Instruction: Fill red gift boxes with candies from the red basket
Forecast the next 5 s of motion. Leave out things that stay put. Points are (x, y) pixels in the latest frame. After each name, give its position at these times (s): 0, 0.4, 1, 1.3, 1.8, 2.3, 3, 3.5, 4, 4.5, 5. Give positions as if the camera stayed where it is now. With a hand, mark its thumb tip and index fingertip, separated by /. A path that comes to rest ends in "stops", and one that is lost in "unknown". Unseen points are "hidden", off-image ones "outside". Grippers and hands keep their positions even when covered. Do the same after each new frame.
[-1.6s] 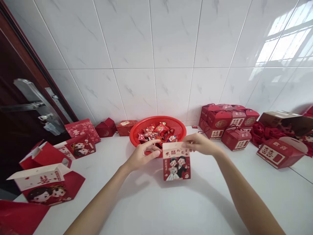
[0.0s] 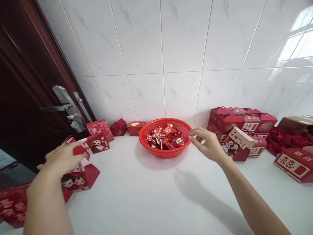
red and cream gift box with two cartoon faces: (78, 176) (131, 173) (167, 171) (164, 172) (167, 178) (165, 173) stops
red wrapped candy: hidden hidden hidden hidden hidden hidden hidden hidden (181, 123) (174, 125) (175, 127)
right hand: (190, 137)/(189, 141) (185, 143)/(184, 147) (171, 160)/(174, 164) (171, 164)/(171, 165) (172, 156)/(181, 164) (174, 153)/(181, 161) (171, 131)/(173, 130) (171, 126)/(171, 127) (179, 122)/(180, 125) (176, 125)/(176, 125) (176, 122)/(177, 126)

